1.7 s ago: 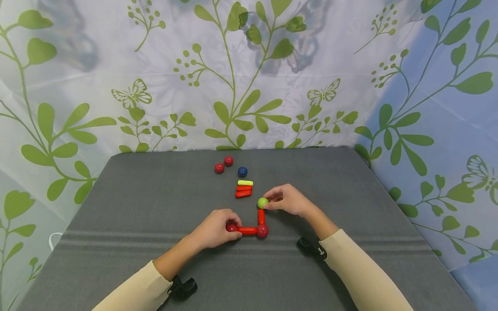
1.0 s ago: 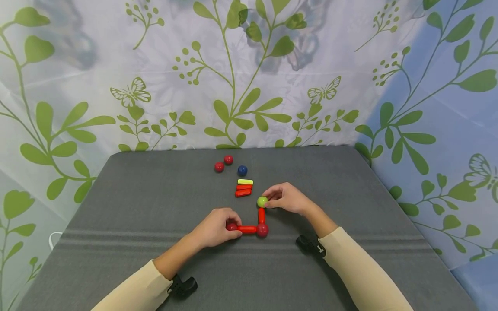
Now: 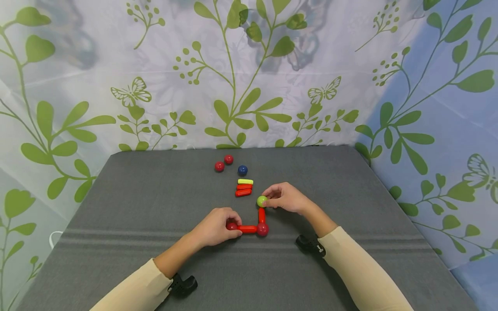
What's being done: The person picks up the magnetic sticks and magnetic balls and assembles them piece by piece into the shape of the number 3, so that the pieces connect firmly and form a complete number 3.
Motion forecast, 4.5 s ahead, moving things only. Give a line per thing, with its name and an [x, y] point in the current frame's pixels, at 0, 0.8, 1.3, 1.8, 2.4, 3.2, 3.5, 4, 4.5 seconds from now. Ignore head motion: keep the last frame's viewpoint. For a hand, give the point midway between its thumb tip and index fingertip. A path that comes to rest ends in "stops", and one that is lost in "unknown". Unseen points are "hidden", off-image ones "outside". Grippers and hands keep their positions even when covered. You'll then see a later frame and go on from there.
right hand: [266, 202] [268, 213] [267, 217] [266, 217] [266, 203] [264, 202] [264, 202] [262, 198] [256, 179]

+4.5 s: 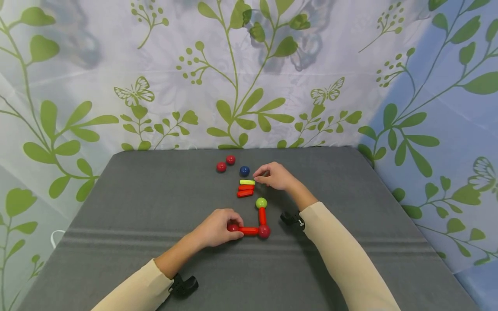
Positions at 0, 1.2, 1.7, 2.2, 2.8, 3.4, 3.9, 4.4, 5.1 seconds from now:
red magnetic stick: [245, 194] [245, 193] [246, 195] [252, 194] [260, 191] stops
right hand: [258, 180] [248, 194] [250, 195] [257, 194] [264, 191] [265, 187] stops

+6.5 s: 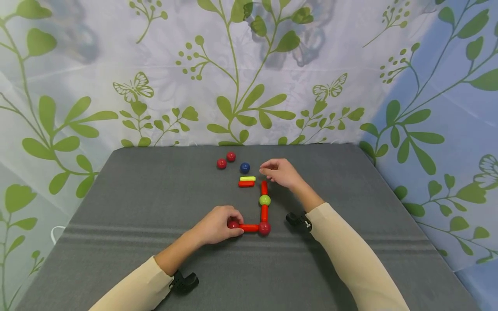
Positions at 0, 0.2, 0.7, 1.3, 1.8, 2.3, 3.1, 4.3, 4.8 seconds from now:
blue magnetic ball: [245, 168] [245, 168] [245, 167] [245, 169] [248, 168] [255, 168] [267, 176] stops
right hand: [263, 171] [256, 167] [246, 166] [249, 168] [251, 166] [257, 168] [270, 174] [274, 178] [275, 177]

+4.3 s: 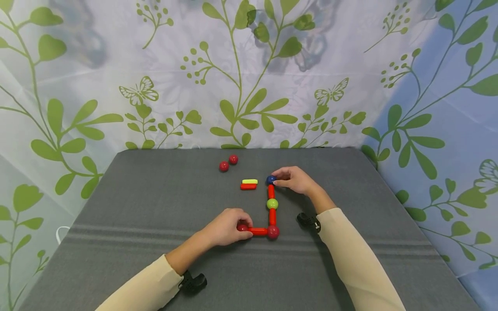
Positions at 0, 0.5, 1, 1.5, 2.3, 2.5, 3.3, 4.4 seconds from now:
right hand: [276, 181] [276, 180] [279, 181] [276, 174] [259, 180] [258, 180] [256, 181] [252, 184]

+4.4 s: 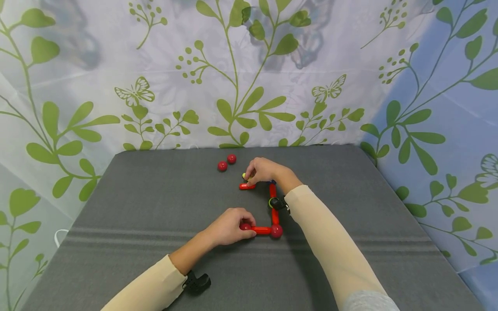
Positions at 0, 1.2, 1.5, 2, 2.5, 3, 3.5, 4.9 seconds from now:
red magnetic stick: [247, 187] [248, 188] [247, 188] [248, 185] [256, 183] stops
right hand: [250, 183] [256, 187] [254, 188] [255, 185] [262, 182] [265, 182] [266, 181] [241, 157]

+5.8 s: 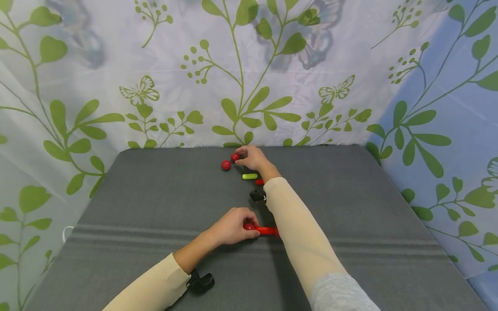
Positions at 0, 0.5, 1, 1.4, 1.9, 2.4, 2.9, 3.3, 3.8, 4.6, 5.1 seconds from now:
red magnetic ball: [235, 158] [235, 161] [237, 163] [240, 172] [249, 181] stops
right hand: [239, 158] [238, 162] [239, 164] [244, 173] [252, 183] [255, 187] [258, 186] [264, 186] [262, 185] [259, 174] [256, 173]

